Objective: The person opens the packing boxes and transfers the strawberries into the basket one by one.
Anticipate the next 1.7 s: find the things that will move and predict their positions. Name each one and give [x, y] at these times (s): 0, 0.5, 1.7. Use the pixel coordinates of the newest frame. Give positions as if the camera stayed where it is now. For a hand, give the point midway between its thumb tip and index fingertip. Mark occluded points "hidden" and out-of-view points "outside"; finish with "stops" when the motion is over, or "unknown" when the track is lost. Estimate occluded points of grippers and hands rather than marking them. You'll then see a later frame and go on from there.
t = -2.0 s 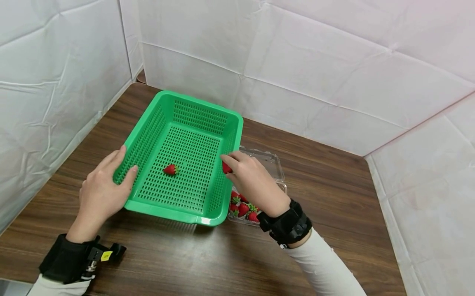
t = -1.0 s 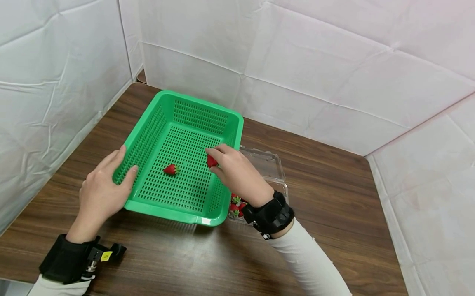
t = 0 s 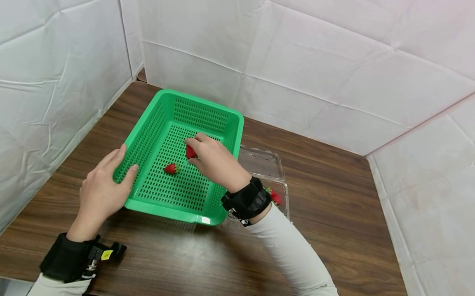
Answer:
red strawberry: [191, 152] [183, 152] [170, 156]
right hand: [190, 153] [182, 154] [170, 156]

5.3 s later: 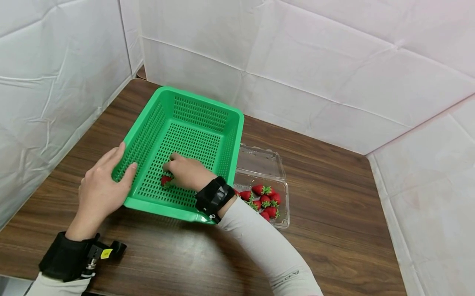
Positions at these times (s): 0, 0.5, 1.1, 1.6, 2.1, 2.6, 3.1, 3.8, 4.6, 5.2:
right hand: [171, 178] [172, 174] [178, 166] [187, 167] [202, 169] [219, 173] [237, 174] [237, 184] [237, 193] [235, 195]

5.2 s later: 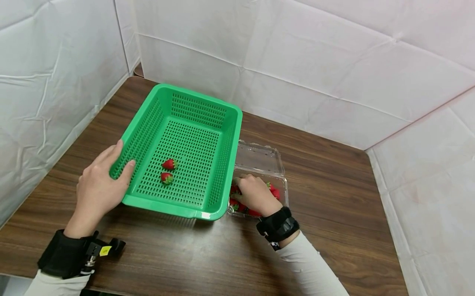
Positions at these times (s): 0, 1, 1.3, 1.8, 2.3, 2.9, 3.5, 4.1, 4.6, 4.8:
red strawberry: [235, 190] [235, 188] [237, 185] [241, 182] [241, 179] [237, 175] [225, 172] [213, 172] [205, 172] [203, 172]
right hand: [234, 192] [237, 187] [239, 186] [242, 183] [244, 181] [242, 175] [230, 172] [216, 173] [210, 172] [208, 172]

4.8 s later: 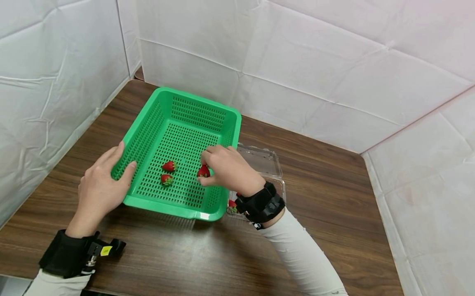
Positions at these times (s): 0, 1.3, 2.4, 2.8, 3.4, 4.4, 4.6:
red strawberry: [203, 173] [184, 174] [174, 177] [171, 178] [161, 184] [151, 187] [151, 187]
right hand: [208, 173] [191, 178] [180, 181] [175, 180] [169, 185] [160, 186] [160, 187]

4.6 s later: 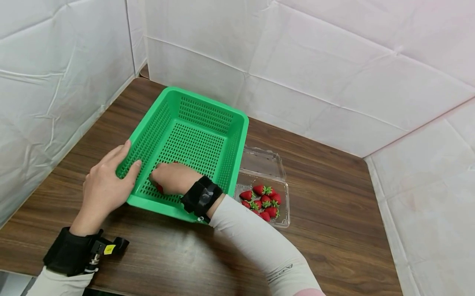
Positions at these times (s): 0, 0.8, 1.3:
red strawberry: [160, 187] [167, 191] [170, 190]
right hand: [168, 187] [172, 186] [179, 177]

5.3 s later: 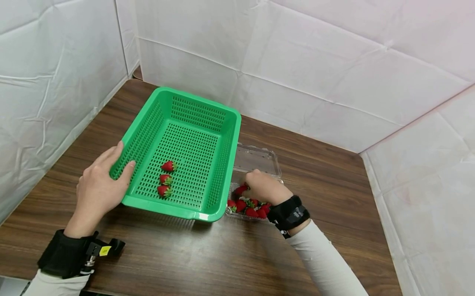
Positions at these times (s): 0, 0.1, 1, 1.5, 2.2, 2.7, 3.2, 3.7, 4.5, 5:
red strawberry: [241, 189] [242, 187] [244, 176] [240, 171] [229, 167] [217, 166] [205, 165] [192, 166] [180, 168] [173, 169]
right hand: [246, 195] [248, 193] [247, 181] [245, 176] [232, 171] [222, 170] [210, 169] [198, 169] [190, 168] [185, 170]

